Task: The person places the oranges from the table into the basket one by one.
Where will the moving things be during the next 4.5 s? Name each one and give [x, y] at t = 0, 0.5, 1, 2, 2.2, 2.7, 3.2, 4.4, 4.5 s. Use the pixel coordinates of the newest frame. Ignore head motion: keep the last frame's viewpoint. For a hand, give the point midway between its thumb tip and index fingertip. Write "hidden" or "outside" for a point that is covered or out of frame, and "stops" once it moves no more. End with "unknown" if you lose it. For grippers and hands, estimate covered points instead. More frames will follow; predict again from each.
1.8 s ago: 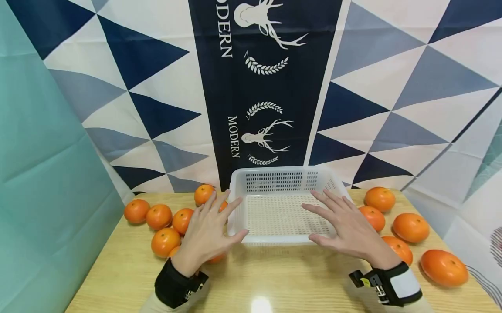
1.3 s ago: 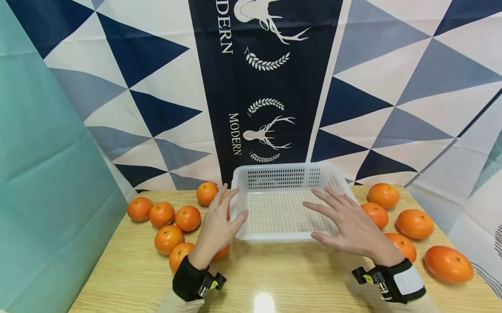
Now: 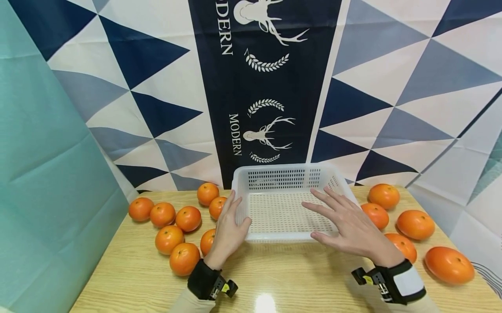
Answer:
right hand: [315, 219] [313, 219] [317, 219] [373, 198] [379, 196] [380, 203] [381, 205] [370, 215] [370, 215]

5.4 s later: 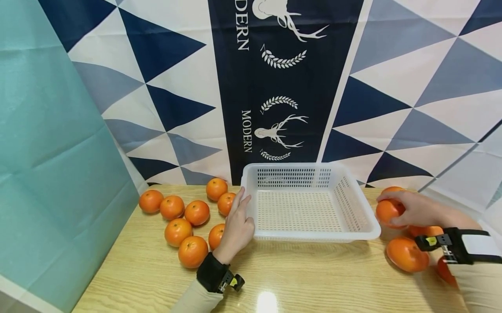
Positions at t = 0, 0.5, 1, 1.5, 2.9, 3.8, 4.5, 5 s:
orange: [391, 213] [397, 193] [379, 178] [343, 169] [328, 177] [326, 188] stops
right hand: [394, 213] [399, 194] [380, 180] [346, 172] [330, 179] [327, 192] stops

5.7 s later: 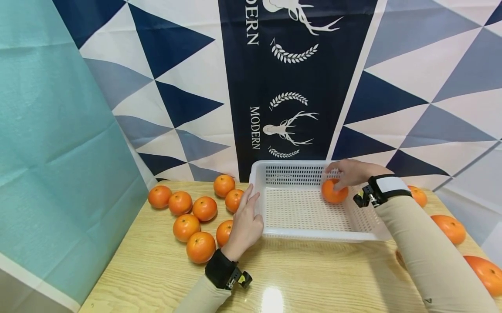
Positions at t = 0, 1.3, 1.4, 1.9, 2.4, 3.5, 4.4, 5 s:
right hand: [339, 183] [373, 174] [376, 175] [389, 175] [403, 179] [407, 187] [405, 192] [404, 196]

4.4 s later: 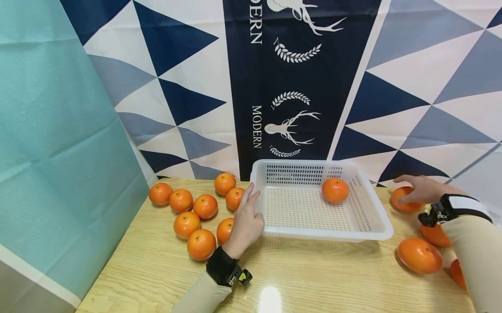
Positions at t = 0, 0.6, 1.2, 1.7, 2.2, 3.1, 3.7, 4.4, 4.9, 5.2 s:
orange: [408, 199] [407, 199] [407, 198] [408, 197] [407, 187] [397, 176] [379, 170] [360, 171] [345, 174] [333, 175]

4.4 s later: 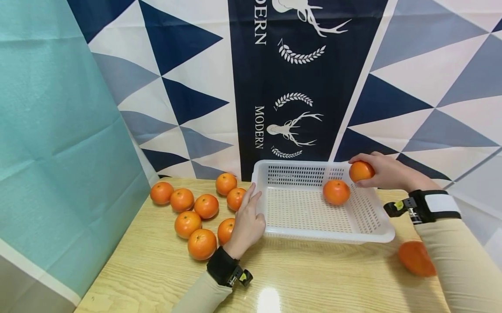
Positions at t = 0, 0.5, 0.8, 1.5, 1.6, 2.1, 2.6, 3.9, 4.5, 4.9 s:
orange: [362, 173] [347, 175] [335, 177] [316, 179] [314, 179] [310, 181] [309, 184] [306, 192] stops
right hand: [363, 175] [346, 179] [336, 181] [316, 183] [314, 184] [310, 185] [310, 190] [307, 198] [309, 194] [308, 186]

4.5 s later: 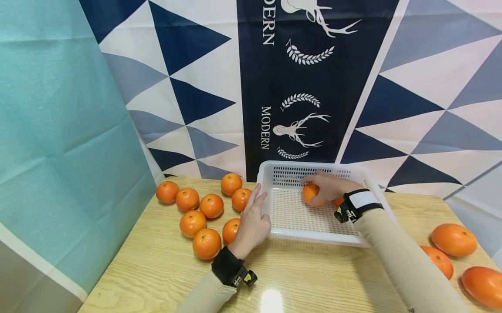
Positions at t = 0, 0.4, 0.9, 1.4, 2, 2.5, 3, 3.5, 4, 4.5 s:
right hand: [314, 195] [314, 188] [324, 188] [344, 193] [370, 211] [399, 229] [423, 238] [429, 248] [422, 260] [418, 265]

